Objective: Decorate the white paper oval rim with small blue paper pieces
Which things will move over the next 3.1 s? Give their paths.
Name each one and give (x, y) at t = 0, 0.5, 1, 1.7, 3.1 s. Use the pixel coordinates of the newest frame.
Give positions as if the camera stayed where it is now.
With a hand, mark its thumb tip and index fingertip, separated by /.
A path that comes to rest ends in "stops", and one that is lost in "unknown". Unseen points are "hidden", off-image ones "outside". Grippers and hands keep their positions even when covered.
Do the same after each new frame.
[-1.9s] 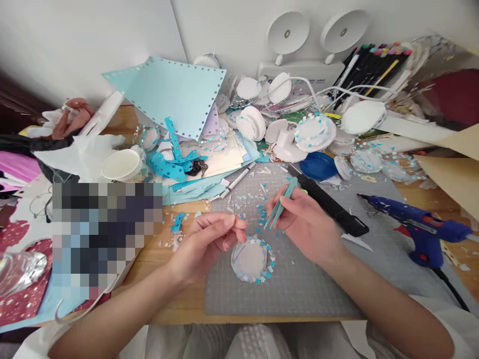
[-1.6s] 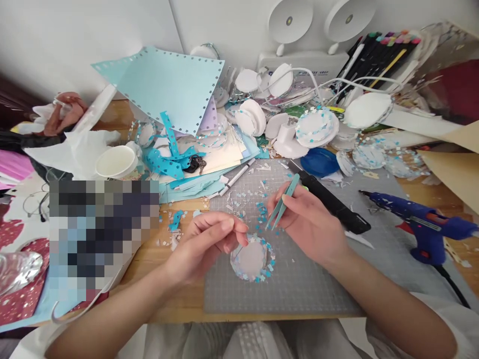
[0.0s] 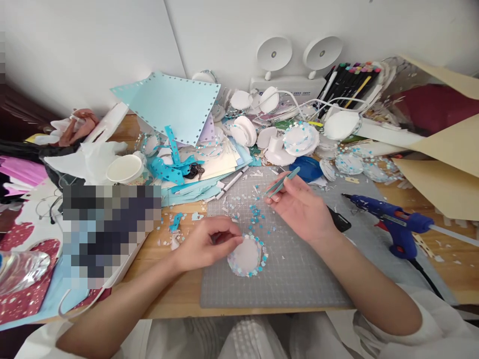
teal tweezers: (281, 183) (282, 183) (276, 190) (284, 189) (274, 206)
white paper oval with blue-decorated rim: (247, 255) (242, 259) (250, 266) stops
small blue paper piece: hidden hidden hidden (249, 198) (239, 218)
left hand: (244, 242)/(240, 249) (239, 238)/(235, 248) (251, 251)/(245, 258) (238, 217)/(239, 229) (240, 224)/(240, 228)
right hand: (282, 182)/(281, 182) (280, 181)/(283, 182) (264, 194)/(269, 193) (272, 191)/(278, 191) (262, 210)/(272, 209)

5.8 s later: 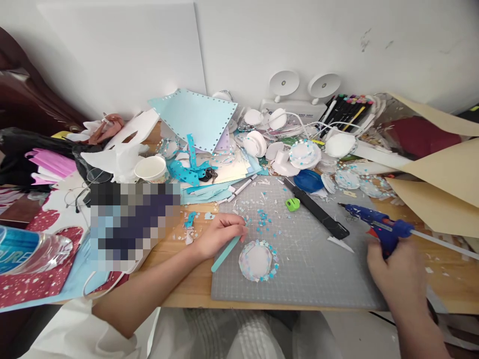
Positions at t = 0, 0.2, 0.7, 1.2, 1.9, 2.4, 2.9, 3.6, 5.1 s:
blue hot glue gun: (380, 223) (418, 222) (313, 205) (300, 208) stops
right hand: (374, 240)/(385, 236) (376, 228)/(406, 229) (302, 212)/(313, 223) (294, 217)/(304, 224) (293, 218)/(301, 225) (293, 218)/(301, 226) (293, 218)/(301, 226) (293, 218)/(301, 226) (294, 216)/(304, 228)

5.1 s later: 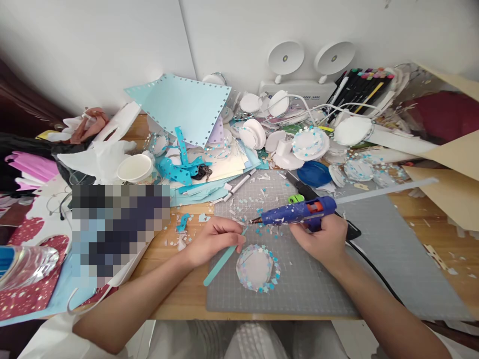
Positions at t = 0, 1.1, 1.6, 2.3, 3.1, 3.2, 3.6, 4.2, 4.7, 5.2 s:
teal tweezers: (223, 260) (224, 258) (225, 259) (296, 197) (278, 214) (278, 213) (275, 213) (267, 216) (290, 194) (315, 190)
blue hot glue gun: (301, 212) (416, 232) stops
small blue paper piece: (245, 228) hidden hidden (265, 217) (257, 242) (257, 240) (255, 240) (255, 244) hidden hidden
left hand: (244, 238)/(237, 254) (242, 228)/(239, 246) (234, 220)/(227, 232) (248, 268)/(238, 273) (249, 249)/(237, 258) (248, 248)/(236, 258) (247, 249)/(237, 258) (248, 250)/(238, 260) (245, 251)/(232, 258) (242, 258)/(230, 262)
right hand: (296, 217)/(308, 231) (398, 276)/(420, 287) (242, 252)/(228, 242) (287, 201)/(289, 201) (269, 223)/(269, 223) (268, 223)/(269, 223) (267, 221)/(268, 219) (261, 222)/(260, 222) (281, 198)/(282, 196) (295, 187)/(302, 182)

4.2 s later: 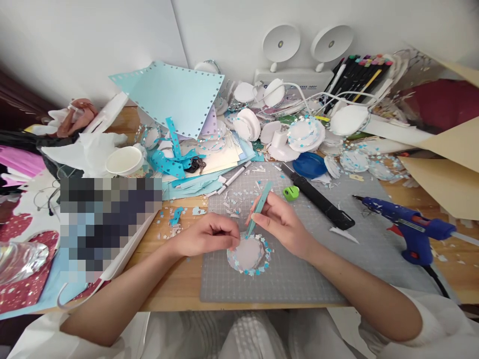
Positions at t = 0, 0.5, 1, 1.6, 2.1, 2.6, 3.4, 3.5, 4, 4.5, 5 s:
teal tweezers: (259, 208) (283, 185) (307, 180) (269, 203) (284, 192) (268, 199) (276, 191) (278, 195) (273, 203) stops
small pale blue paper piece: hidden hidden hidden hidden hidden hidden (242, 192) (244, 196) (238, 211) stops
left hand: (241, 242)/(230, 253) (237, 244)/(224, 251) (235, 251)/(223, 255) (243, 238)/(233, 247) (238, 230)/(206, 244) (238, 235)/(207, 239) (240, 230)/(218, 246) (239, 223)/(230, 240) (236, 215)/(239, 216) stops
right hand: (253, 215)/(253, 214) (274, 190)/(275, 188) (288, 179)/(295, 173) (255, 204)/(258, 204) (270, 191)/(274, 193) (256, 198)/(259, 199) (261, 192)/(269, 193) (265, 195)/(273, 195) (263, 208)/(272, 206) stops

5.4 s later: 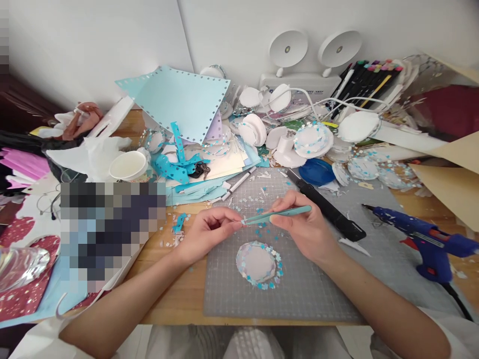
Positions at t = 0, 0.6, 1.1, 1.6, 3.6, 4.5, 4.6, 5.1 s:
teal tweezers: (279, 214) (277, 213) (280, 214) (288, 210) (218, 266) stops
blue hot glue gun: (423, 235) (423, 235) (423, 235) (423, 235) outside (297, 207) stops
left hand: (243, 224)/(242, 227) (244, 227)/(242, 233) (247, 231)/(244, 235) (245, 226)/(247, 232) (234, 242)/(219, 251) (237, 247)/(216, 251) stops
right hand: (271, 218)/(279, 216) (271, 216)/(277, 213) (272, 216)/(279, 214) (278, 212)/(287, 211) (422, 202)/outside (292, 214)/(306, 223) stops

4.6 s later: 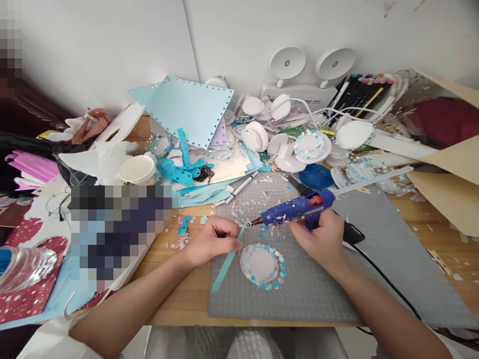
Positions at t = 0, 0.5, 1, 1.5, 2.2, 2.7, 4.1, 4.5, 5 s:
teal tweezers: (227, 262) (226, 264) (226, 263) (227, 264) (228, 266) (237, 261) (283, 214) (282, 214) (279, 214)
blue hot glue gun: (299, 208) (299, 208) (296, 206) (299, 209) (424, 237) (416, 235) stops
small pale blue paper piece: (245, 225) (245, 223) (246, 222) (246, 224) hidden hidden (263, 243) stops
left hand: (242, 247)/(223, 250) (242, 247)/(221, 251) (242, 246)/(222, 250) (243, 247)/(221, 251) (244, 246)/(223, 251) (244, 236)/(244, 249) (253, 248)/(254, 249) stops
right hand: (295, 215)/(307, 223) (294, 215)/(306, 224) (293, 215)/(303, 222) (291, 214)/(306, 225) (401, 238)/(414, 237) (371, 296)/(364, 277) (279, 212)/(279, 215) stops

